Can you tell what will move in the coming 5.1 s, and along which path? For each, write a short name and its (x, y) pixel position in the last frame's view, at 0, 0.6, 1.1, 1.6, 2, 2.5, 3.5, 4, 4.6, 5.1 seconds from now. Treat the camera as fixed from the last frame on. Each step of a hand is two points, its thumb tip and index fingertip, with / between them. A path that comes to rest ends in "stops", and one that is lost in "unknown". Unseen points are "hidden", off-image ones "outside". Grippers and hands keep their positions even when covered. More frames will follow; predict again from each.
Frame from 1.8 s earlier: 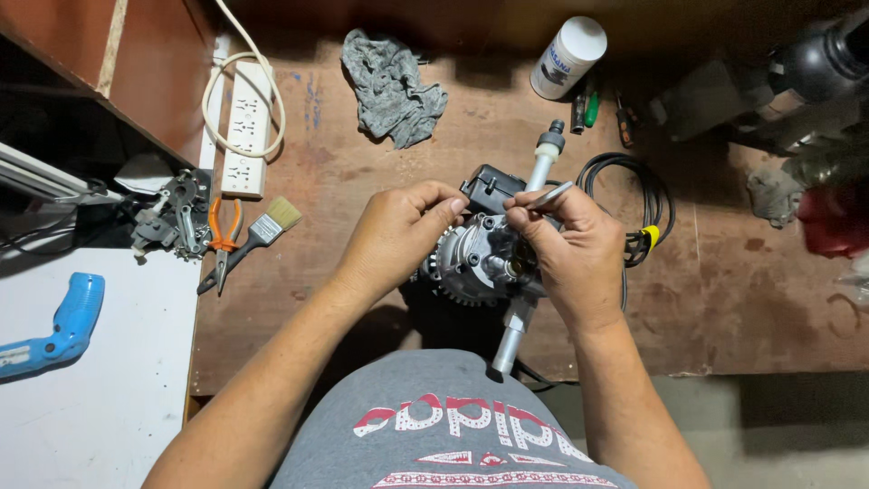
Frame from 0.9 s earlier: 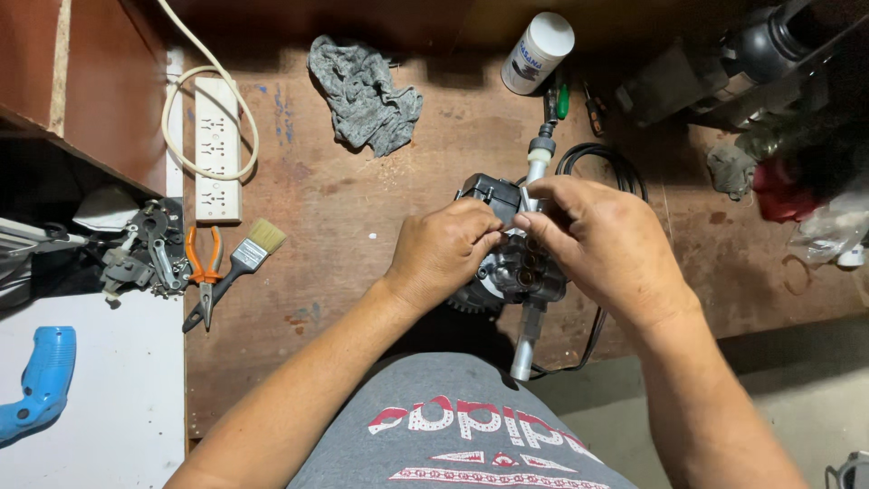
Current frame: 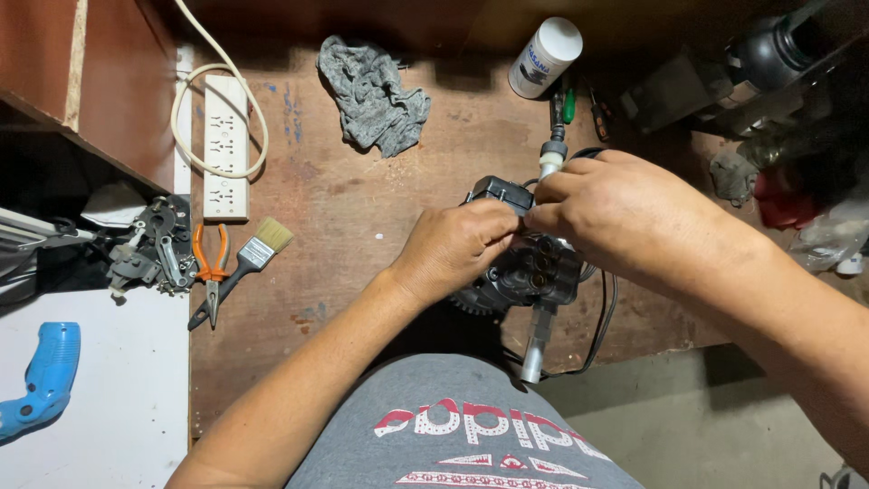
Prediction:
silver and black pump motor assembly: (524, 261) (526, 260) (526, 248) (527, 253) (529, 260) (527, 247) (525, 249) (534, 260) (540, 253) (546, 253)
metal hex key: (536, 241) (530, 252) (525, 260) (520, 269) (531, 259) (533, 242) (512, 267) (512, 256) (552, 299) (551, 282)
left hand: (510, 236)/(513, 229) (509, 224)/(530, 227) (520, 270)/(525, 262) (517, 272)/(508, 265) (511, 266)/(496, 267) (486, 265)/(489, 271) (491, 270)/(490, 271) (513, 258)/(504, 265) (545, 292)/(545, 296) (554, 270)/(555, 282)
right hand: (560, 232)/(539, 230) (563, 230)/(532, 222) (536, 265)/(550, 263) (530, 277)/(530, 267) (543, 250)/(520, 261) (504, 251)/(547, 277) (540, 267)/(531, 260) (560, 217)/(542, 212) (569, 304)/(559, 296) (570, 291)/(569, 282)

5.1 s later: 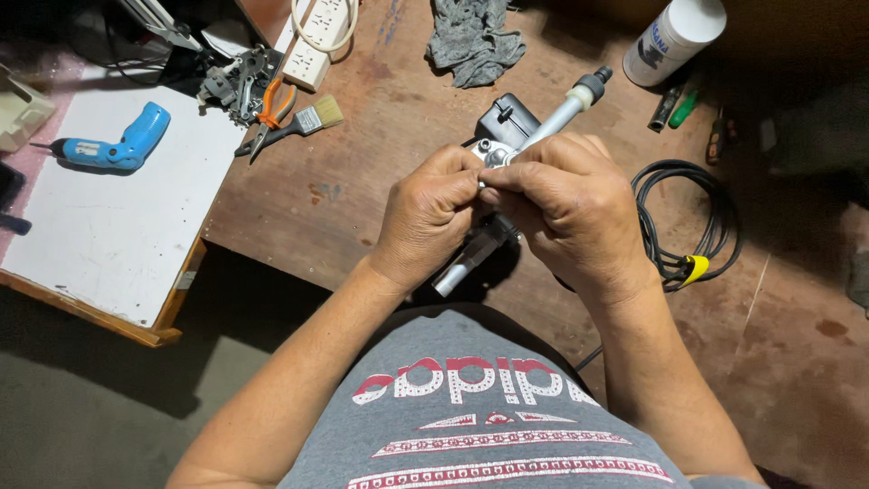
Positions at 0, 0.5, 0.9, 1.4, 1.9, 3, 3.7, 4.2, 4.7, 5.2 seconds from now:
silver and black pump motor assembly: (500, 163) (496, 169) (505, 175) (504, 173) (507, 174) (509, 181) stops
metal hex key: (481, 183) (488, 235) (496, 214) (512, 192) (498, 225) (498, 226) (475, 201) (494, 158) (485, 106) (495, 104)
left hand: (499, 183)/(495, 197) (489, 204)/(483, 213) (483, 211)/(484, 206) (501, 206)/(509, 198) (517, 221)/(526, 187) (517, 220)/(502, 208) (510, 221)/(514, 209) (520, 150)/(530, 143) (507, 127)/(515, 120) (497, 132)/(508, 132)
right hand: (487, 190)/(491, 182) (491, 226)/(484, 233) (481, 219)/(503, 200) (527, 183)/(518, 180) (552, 163)/(535, 146) (600, 185)/(584, 177) (598, 191)/(580, 184) (603, 180)/(589, 170) stops

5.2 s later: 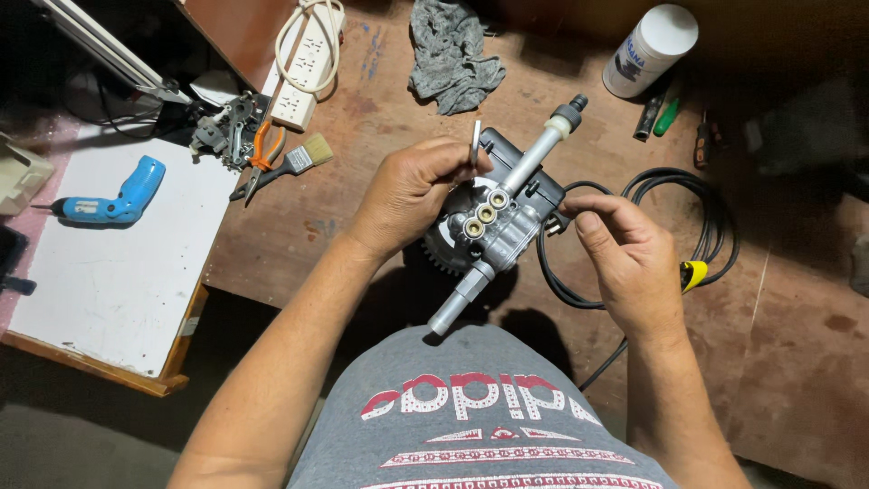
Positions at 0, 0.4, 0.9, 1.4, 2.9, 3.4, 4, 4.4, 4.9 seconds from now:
metal hex key: (475, 143) (498, 154) (485, 173) (500, 161) (464, 201) (439, 204) (440, 180) (488, 177) (512, 184)
left hand: (479, 169)/(491, 168) (496, 172)/(481, 164) (487, 173)/(495, 162) (494, 175)/(492, 166) (451, 203)/(460, 194) (466, 211)/(460, 176) (463, 210)/(448, 205) (479, 196)/(500, 177) (523, 187)/(536, 176)

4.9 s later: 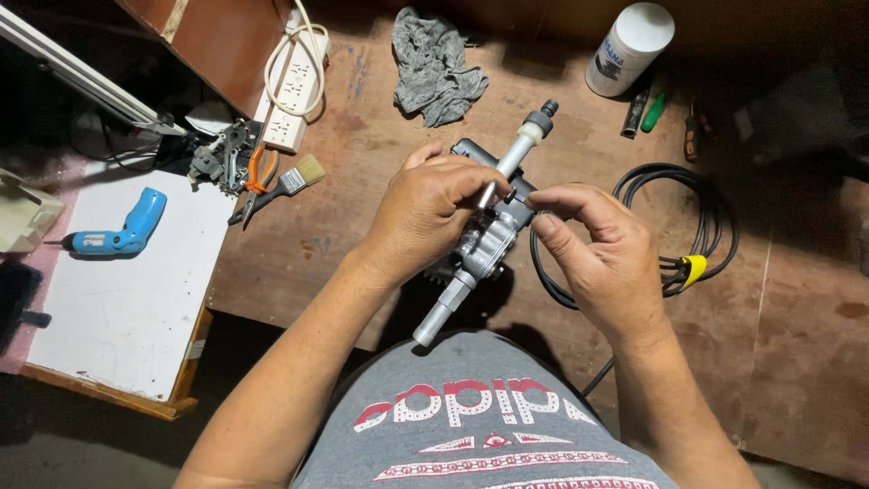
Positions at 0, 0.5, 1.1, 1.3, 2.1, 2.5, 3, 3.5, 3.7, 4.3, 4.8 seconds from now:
silver and black pump motor assembly: (482, 224) (482, 224) (482, 224) (482, 224) (482, 224) (482, 224) (482, 224) (482, 224) (482, 224) (487, 235) (497, 248)
metal hex key: (486, 194) (500, 184) (501, 205) (503, 208) (496, 206) (490, 177) (488, 187) (517, 185) (483, 135) (455, 186) (461, 187)
left hand: (497, 196)/(508, 185) (495, 211)/(491, 201) (505, 208)/(496, 203) (508, 206)/(519, 194) (516, 210)/(500, 206) (504, 211)/(498, 205) (507, 208)/(500, 198) (523, 203)/(520, 192) (502, 158)/(500, 149) (449, 202)/(458, 192) (450, 206)/(461, 199)
right hand: (536, 214)/(535, 195) (561, 209)/(552, 195) (572, 210)/(561, 197) (573, 211)/(562, 199) (569, 213)/(558, 201) (565, 217)/(554, 205) (565, 223)/(555, 210) (550, 237)/(543, 221) (530, 218)/(526, 208) (498, 212)/(502, 217) (504, 217)/(510, 229)

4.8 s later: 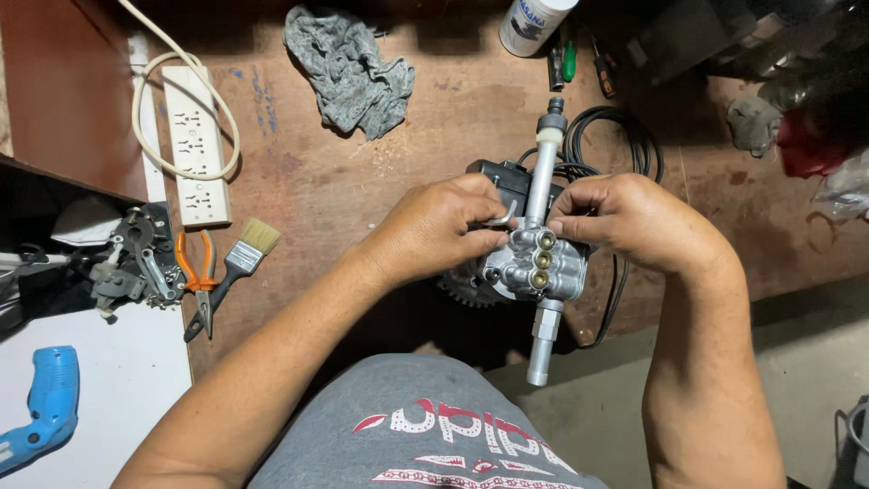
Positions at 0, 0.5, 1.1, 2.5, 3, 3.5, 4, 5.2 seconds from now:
metal hex key: (504, 217) (507, 213) (473, 169) (365, 152) (316, 242) (328, 243) hidden (336, 266)
short black bolt: hidden hidden hidden (424, 97) (343, 89) (285, 84) (240, 80) (240, 80)
short black bolt: hidden hidden (539, 192) (347, 167) (347, 167) (347, 167) (347, 167) (461, 251)
left hand: (504, 241)/(506, 228) (515, 240)/(508, 220) (498, 171)/(498, 188) (381, 137)/(394, 159) (329, 246)/(326, 256) (335, 250)/(331, 250) (357, 238)/(342, 241) (467, 262)/(475, 244)
right hand: (551, 229)/(560, 238) (563, 220)/(558, 224) (545, 183)/(536, 183) (446, 109)/(457, 97) (350, 40)/(357, 34) (246, 89)/(259, 65) (445, 97)/(436, 67) (570, 267)/(575, 237)

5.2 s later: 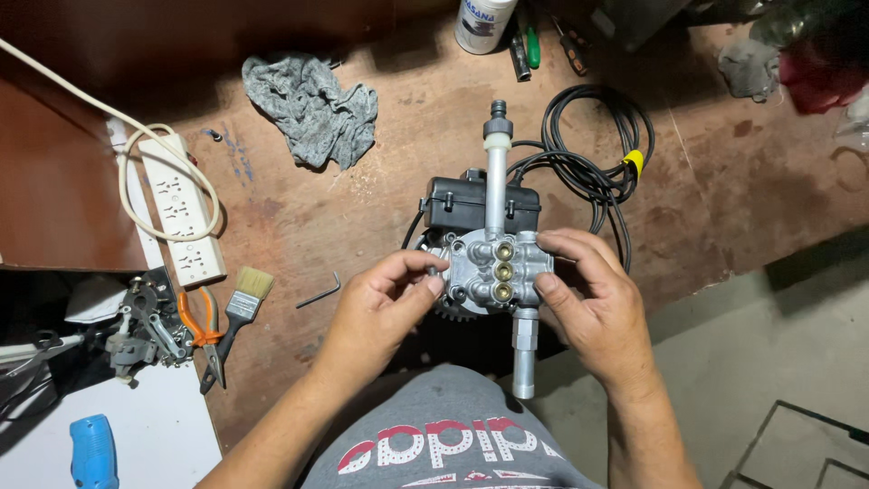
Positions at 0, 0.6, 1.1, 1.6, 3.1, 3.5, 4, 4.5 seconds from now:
silver and black pump motor assembly: (489, 261) (492, 263) (492, 263) (492, 263) (500, 253) (497, 257) (497, 255) (486, 242)
orange-handled pliers: (206, 338) (206, 338) (206, 338) (212, 339) (632, 151) (591, 180) (554, 171) (599, 158)
left hand: (437, 283)/(445, 263) (332, 301)/(330, 304) (325, 311)/(312, 317) (265, 322)/(257, 332) (503, 274)/(487, 272) (503, 284)/(490, 282) (506, 268)/(494, 261) (532, 248)/(534, 236)
right hand: (539, 272)/(541, 240) (567, 214)/(552, 202) (568, 197)/(546, 189) (555, 168)/(537, 162) (632, 116)/(602, 98) (582, 146)/(547, 138) (556, 103)/(531, 112) (607, 70)/(570, 82)

